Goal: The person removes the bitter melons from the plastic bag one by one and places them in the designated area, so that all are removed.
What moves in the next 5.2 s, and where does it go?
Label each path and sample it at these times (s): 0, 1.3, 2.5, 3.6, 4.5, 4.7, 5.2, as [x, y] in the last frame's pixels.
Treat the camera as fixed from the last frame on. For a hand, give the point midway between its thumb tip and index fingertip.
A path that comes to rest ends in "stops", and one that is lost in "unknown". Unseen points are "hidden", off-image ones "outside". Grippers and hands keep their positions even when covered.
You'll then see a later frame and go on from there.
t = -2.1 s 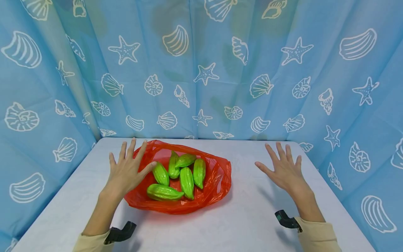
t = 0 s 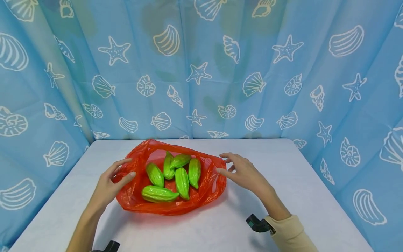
green bitter melon: [195, 172] [195, 172] [195, 172] [194, 172] [198, 174] [200, 174] [209, 173]
left hand: [139, 165] [149, 164] [146, 165] stops
right hand: [221, 163] [200, 165] [194, 165] [193, 166] [196, 168] [199, 168] [208, 167]

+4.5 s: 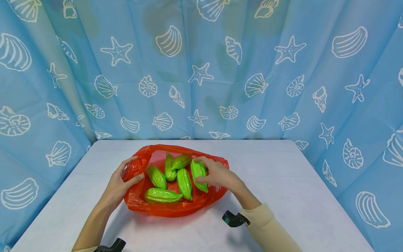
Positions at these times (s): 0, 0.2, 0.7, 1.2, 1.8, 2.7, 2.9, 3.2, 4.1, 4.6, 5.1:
green bitter melon: [200, 175] [202, 175] [211, 174] [221, 173] [230, 167] [242, 163] stops
right hand: [198, 169] [201, 169] [210, 168] [221, 168] [230, 162] [242, 157] [242, 156] stops

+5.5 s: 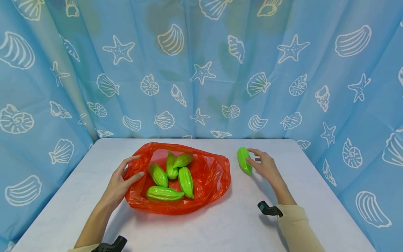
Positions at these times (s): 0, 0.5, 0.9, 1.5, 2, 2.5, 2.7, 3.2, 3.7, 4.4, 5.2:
right hand: [249, 153] [249, 152] [249, 149] [242, 150] [235, 151] [227, 151] [223, 151] [213, 154] [203, 164] [195, 170] [188, 172]

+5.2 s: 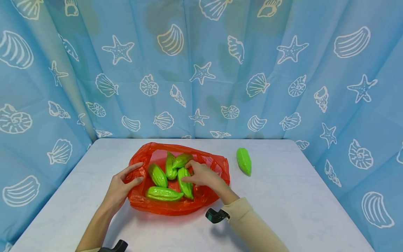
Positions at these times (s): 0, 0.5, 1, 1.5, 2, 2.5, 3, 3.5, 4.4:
green bitter melon: [185, 183] [186, 182] [185, 183] [185, 183] [186, 184] [191, 181] [196, 179] [203, 177] [218, 173]
right hand: [188, 172] [187, 173] [186, 173] [186, 173] [187, 174] [191, 171] [196, 169] [203, 168] [218, 163]

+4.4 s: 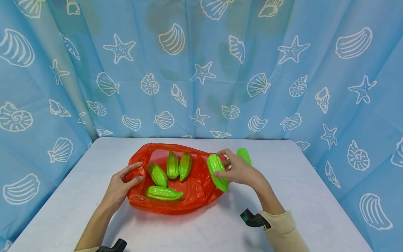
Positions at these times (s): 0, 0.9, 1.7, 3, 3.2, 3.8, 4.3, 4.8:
green bitter melon: [218, 173] [233, 168] [243, 165] [253, 161] [254, 161] [257, 159] stops
right hand: [218, 163] [233, 158] [243, 155] [254, 151] [255, 150] [259, 150] stops

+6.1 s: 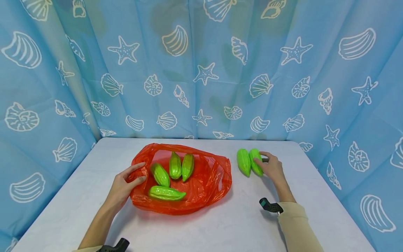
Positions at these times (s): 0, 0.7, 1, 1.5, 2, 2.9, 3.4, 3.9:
right hand: [258, 154] [257, 155] [258, 154] [259, 151] [253, 149] [241, 148] [231, 152] [221, 158]

